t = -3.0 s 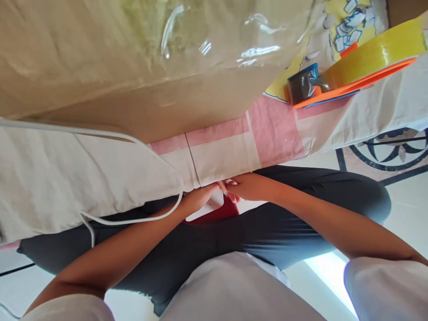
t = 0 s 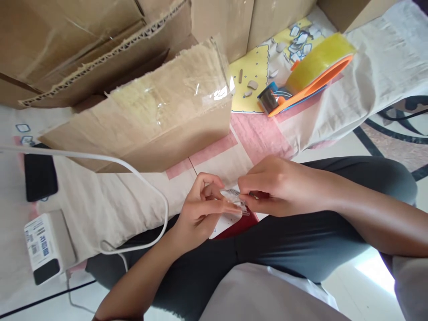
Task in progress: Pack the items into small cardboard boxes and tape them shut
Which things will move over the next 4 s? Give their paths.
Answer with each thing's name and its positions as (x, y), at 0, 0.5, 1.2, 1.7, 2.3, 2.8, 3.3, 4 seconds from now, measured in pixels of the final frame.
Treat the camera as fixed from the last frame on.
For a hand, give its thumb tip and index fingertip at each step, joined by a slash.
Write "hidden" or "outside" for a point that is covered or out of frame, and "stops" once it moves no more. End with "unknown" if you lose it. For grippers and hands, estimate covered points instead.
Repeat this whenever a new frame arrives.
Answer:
small oblong cardboard box: (140, 107) (140, 107) (140, 107) (141, 122) (154, 111) (157, 111) (160, 112) (156, 110)
strip of clear tape: (234, 202) (232, 182) hidden (108, 108) hidden hidden hidden hidden
left hand: (225, 207)/(244, 212) (215, 192)/(226, 180) (116, 164)/(90, 141) (126, 138)/(82, 78) (154, 148)/(151, 119) (162, 145)/(145, 99) (164, 145)/(146, 91) (163, 145)/(146, 92)
right hand: (242, 198)/(259, 205) (251, 176)/(264, 184) unknown

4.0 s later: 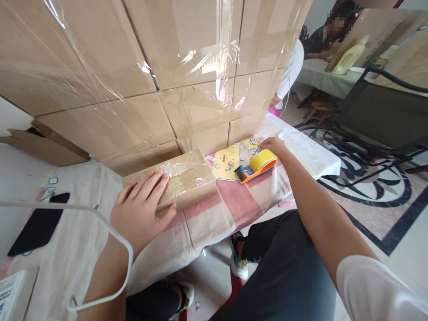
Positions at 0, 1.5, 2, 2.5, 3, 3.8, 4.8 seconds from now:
small oblong cardboard box: (173, 181) (173, 179) (174, 183) (180, 181) (178, 178) (180, 178) (182, 179)
small white sticker: hidden hidden (241, 141) (214, 173) hidden hidden (208, 169)

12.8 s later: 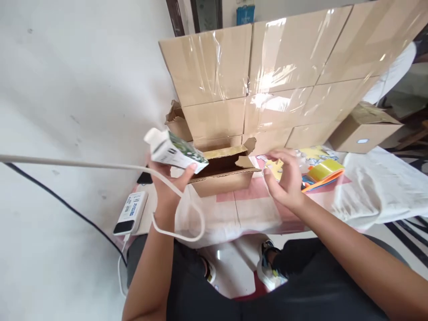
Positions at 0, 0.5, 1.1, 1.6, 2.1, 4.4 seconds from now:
small oblong cardboard box: (221, 169) (210, 171) (216, 175) (214, 182) (217, 185) (223, 201)
green and white drink carton: (178, 152) (209, 157) (209, 164) (211, 184) (222, 200) (227, 194)
left hand: (195, 166)/(166, 147) (211, 190)/(209, 176) (208, 189)/(202, 189) (192, 197)/(198, 192) (197, 210)/(202, 210) (186, 173)/(196, 177)
right hand: (263, 171)/(267, 155) (202, 167)/(202, 148) (219, 166)/(205, 155) (223, 183)/(217, 179) (230, 204)/(229, 201) (256, 213)/(251, 165)

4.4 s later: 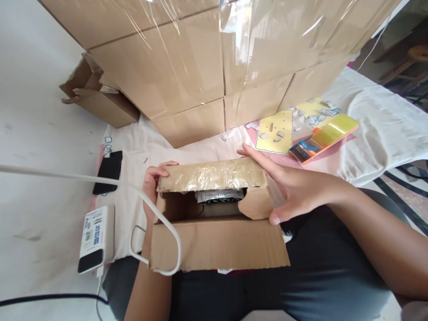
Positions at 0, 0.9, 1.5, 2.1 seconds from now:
small oblong cardboard box: (215, 210) (217, 183) (222, 181) (221, 177)
left hand: (150, 177)/(170, 178) (152, 178)/(170, 177) (195, 204)/(199, 199) (232, 208)/(224, 171)
right hand: (263, 215)/(247, 146) (252, 180)/(248, 137) (300, 142)/(297, 117) unknown

